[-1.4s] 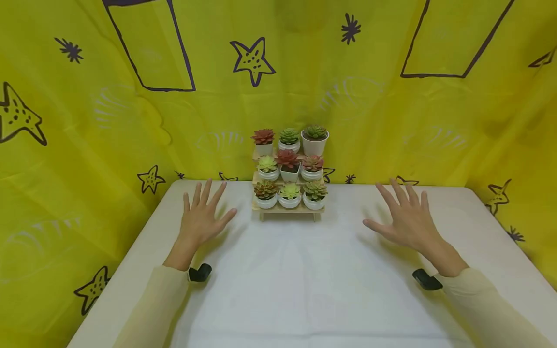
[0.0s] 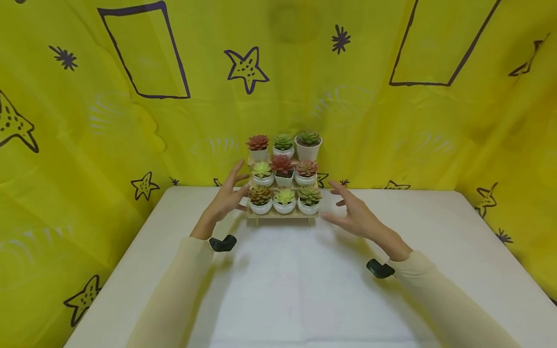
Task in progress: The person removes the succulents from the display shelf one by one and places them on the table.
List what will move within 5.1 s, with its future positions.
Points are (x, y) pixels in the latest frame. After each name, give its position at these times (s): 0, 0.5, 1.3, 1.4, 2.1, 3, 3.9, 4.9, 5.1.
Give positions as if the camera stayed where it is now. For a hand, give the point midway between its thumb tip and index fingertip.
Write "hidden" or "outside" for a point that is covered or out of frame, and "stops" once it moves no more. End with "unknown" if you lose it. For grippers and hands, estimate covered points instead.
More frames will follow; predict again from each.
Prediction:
green succulent in round white pot: (309, 200) (309, 200) (309, 200) (309, 200) (309, 199) (325, 193) (343, 186) (345, 192) (343, 193)
right hand: (329, 198) (322, 200) (314, 201) (314, 202) (315, 202) (332, 196) (349, 188) (350, 193) (348, 195)

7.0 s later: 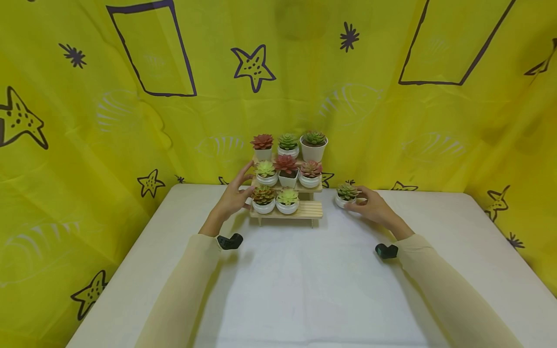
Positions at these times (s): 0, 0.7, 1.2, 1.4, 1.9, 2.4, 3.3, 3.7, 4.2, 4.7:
right hand: (352, 196) (357, 195) (364, 193) (366, 192) (369, 189) (362, 188) (336, 193) (324, 197) (309, 201) (301, 204)

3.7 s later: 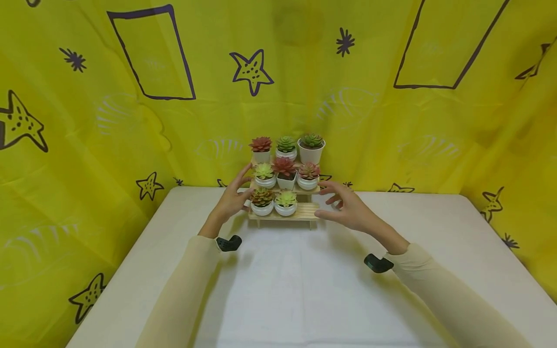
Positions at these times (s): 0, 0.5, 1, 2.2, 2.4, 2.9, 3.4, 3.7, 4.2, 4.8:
pale green succulent in round white pot: (285, 203) (285, 203) (285, 203) (286, 202) (286, 202) (285, 202) (287, 204) (287, 205) (300, 203) (316, 203)
right hand: (322, 199) (307, 203) (299, 206) (292, 204) (292, 204) (292, 204) (293, 205) (294, 207) (305, 204) (321, 205)

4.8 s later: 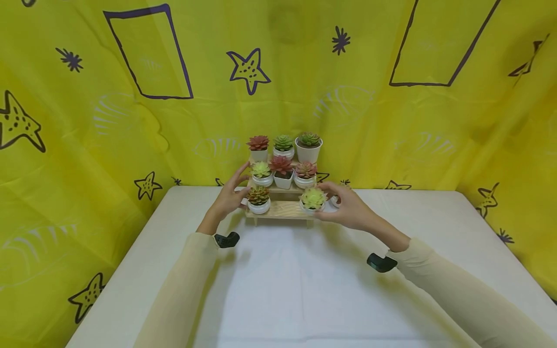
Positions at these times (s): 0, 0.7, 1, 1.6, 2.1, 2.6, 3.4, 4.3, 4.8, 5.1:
pale green succulent in round white pot: (313, 201) (340, 197) (350, 191) (365, 189) (370, 193) (370, 196) stops
right hand: (318, 203) (345, 198) (357, 193) (372, 190) (377, 194) (377, 197) (379, 198) (378, 197) (385, 193) (387, 191)

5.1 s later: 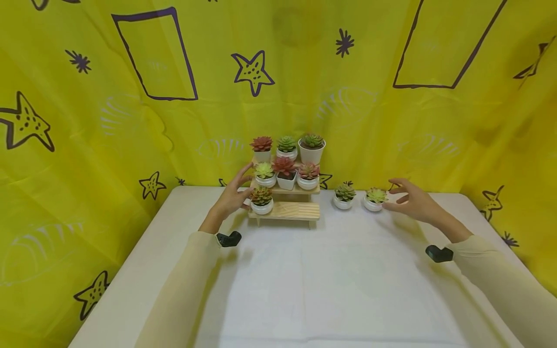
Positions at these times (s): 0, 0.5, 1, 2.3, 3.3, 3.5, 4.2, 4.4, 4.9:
right hand: (390, 192) (386, 192) (376, 189) (313, 201) (277, 204) (273, 203) (267, 203) stops

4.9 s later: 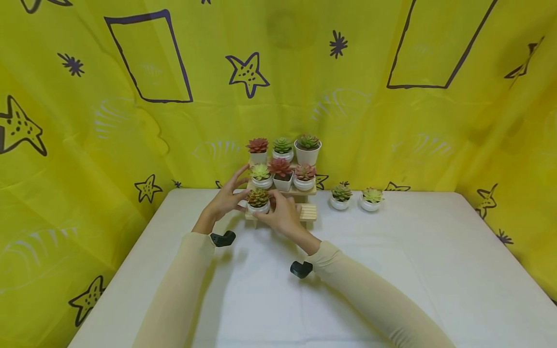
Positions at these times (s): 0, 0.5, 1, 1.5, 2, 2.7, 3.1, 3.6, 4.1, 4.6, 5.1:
red-tipped olive succulent in round white pot: (258, 201) (258, 201) (261, 203) (269, 207) (288, 212) (334, 199) (358, 186) (383, 178) (397, 179) (402, 186) (401, 193)
right hand: (263, 204) (264, 204) (268, 205) (276, 208) (295, 213) (340, 201) (366, 188) (391, 179) (405, 180) (410, 187) (409, 194)

